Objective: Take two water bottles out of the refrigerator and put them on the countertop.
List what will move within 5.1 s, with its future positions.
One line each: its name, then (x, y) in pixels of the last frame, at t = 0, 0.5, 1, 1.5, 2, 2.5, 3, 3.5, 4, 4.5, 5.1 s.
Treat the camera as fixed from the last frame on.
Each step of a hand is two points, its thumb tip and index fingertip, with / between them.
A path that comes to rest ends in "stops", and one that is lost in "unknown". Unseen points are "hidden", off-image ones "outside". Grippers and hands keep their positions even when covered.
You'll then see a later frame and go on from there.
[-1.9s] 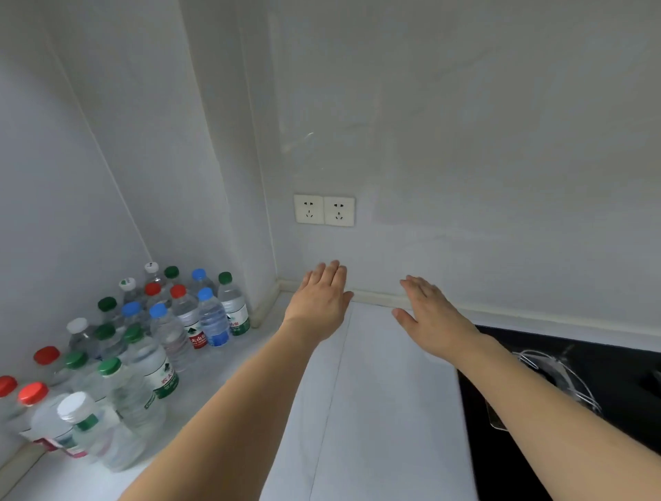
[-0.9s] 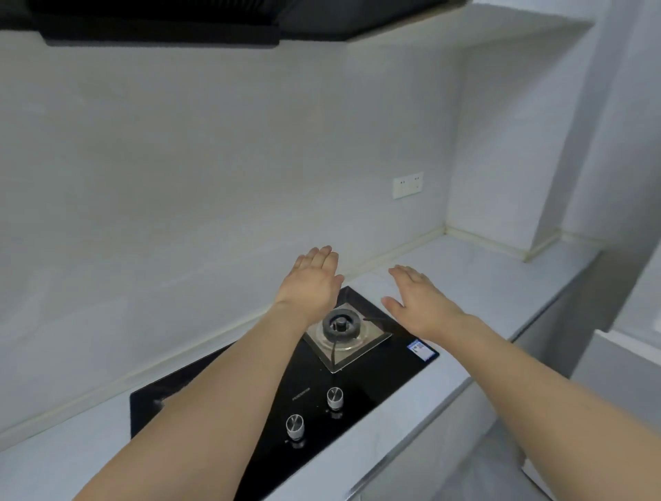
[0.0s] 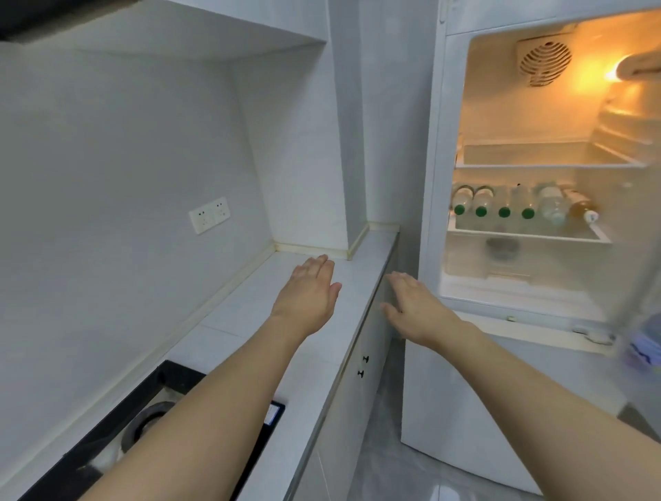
green-capped water bottle with green and white label: (462, 200) (462, 200) (462, 200) (462, 200) (462, 200) (464, 201) (463, 207) (471, 200) (479, 207) (425, 253) (267, 385)
green-capped water bottle with green and white label: (483, 200) (483, 200) (483, 200) (483, 200) (483, 200) (486, 201) (489, 204) (509, 201) (512, 198) (468, 240) (304, 335)
left hand: (335, 282)/(328, 259) (404, 233)/(401, 218) (487, 217)/(484, 204) (471, 205)/(469, 211) unknown
right hand: (381, 301)/(387, 272) (435, 243)/(442, 226) (500, 222)/(503, 213) (500, 209)/(498, 210) (488, 205)/(484, 216) (484, 208)/(484, 217) (487, 211)/(489, 221) (524, 196)/(528, 200) (522, 160)/(531, 164) (466, 201)/(478, 203) (295, 296)/(306, 291)

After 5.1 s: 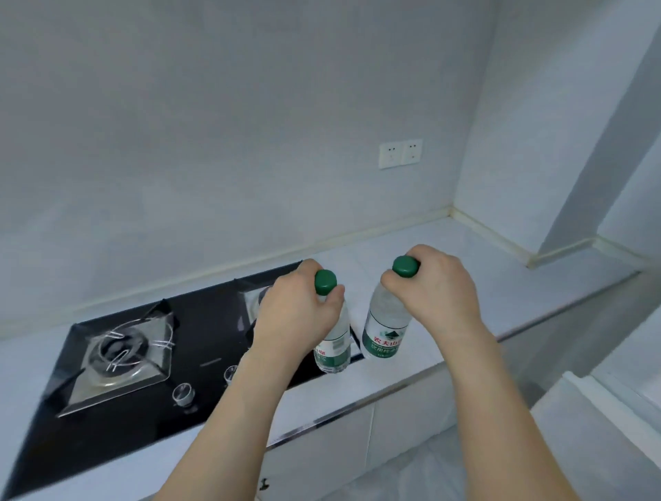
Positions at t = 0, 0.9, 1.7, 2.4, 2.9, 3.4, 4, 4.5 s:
green-capped water bottle with green and white label: (333, 333) outside outside outside outside outside outside outside
green-capped water bottle with green and white label: (388, 315) (17, 435) outside outside outside outside outside outside
left hand: (342, 279)/(327, 276) outside outside outside outside outside outside outside
right hand: (397, 274)/(412, 276) outside/(23, 375) outside outside outside outside outside outside

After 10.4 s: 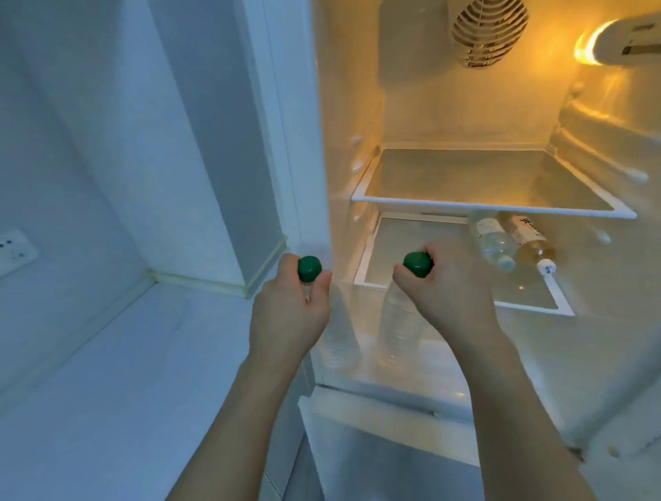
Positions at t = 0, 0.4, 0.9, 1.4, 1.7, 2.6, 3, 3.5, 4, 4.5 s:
green-capped clear water bottle without label: (333, 325) (191, 441) hidden hidden hidden hidden hidden hidden hidden hidden
green-capped clear water bottle without label: (402, 315) (266, 411) hidden hidden hidden hidden hidden hidden hidden hidden
left hand: (326, 266)/(310, 271) (157, 374)/(139, 379) unknown
right hand: (404, 264)/(422, 271) (258, 355)/(277, 349) outside unknown

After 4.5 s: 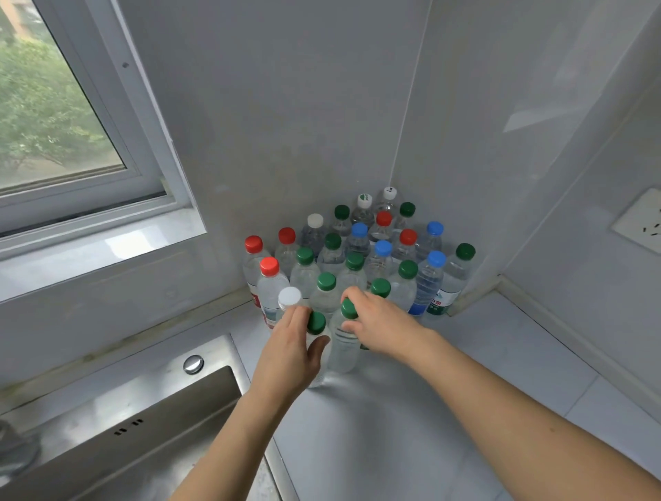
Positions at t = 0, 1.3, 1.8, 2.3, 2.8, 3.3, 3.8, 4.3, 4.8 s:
green-capped clear water bottle without label: (319, 356) (360, 386) hidden hidden hidden hidden hidden hidden hidden
green-capped clear water bottle without label: (345, 341) (393, 375) hidden hidden hidden hidden hidden hidden hidden
left hand: (325, 336)/(313, 327) outside unknown
right hand: (342, 320)/(344, 301) outside unknown

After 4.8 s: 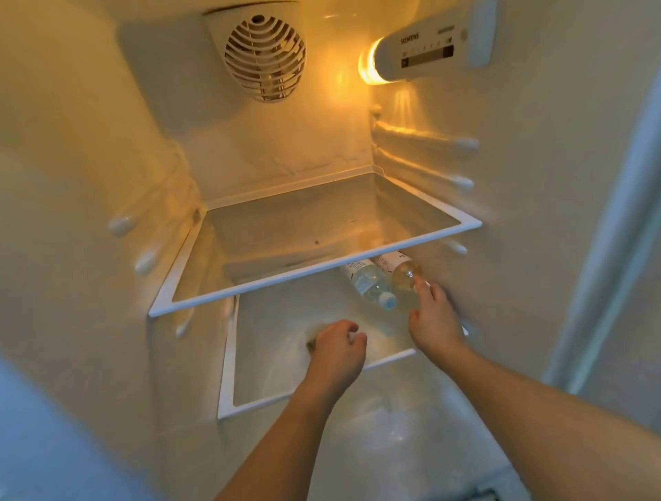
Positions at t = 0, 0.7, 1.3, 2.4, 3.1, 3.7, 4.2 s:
clear water bottle with light blue cap: (369, 282) (364, 284) (351, 286) (324, 317) (254, 438) outside hidden
amber drink bottle with white cap: (400, 270) (398, 274) (403, 280) (399, 285) (349, 381) outside hidden
left hand: (361, 332)/(358, 327) (380, 294)/(368, 317) (364, 296)/(352, 312) (312, 324)/(298, 331) (221, 408)/(197, 408) outside unknown
right hand: (419, 312)/(419, 278) (414, 306)/(413, 287) (409, 307)/(417, 298) (401, 286)/(413, 276) (335, 310)/(353, 300) outside unknown

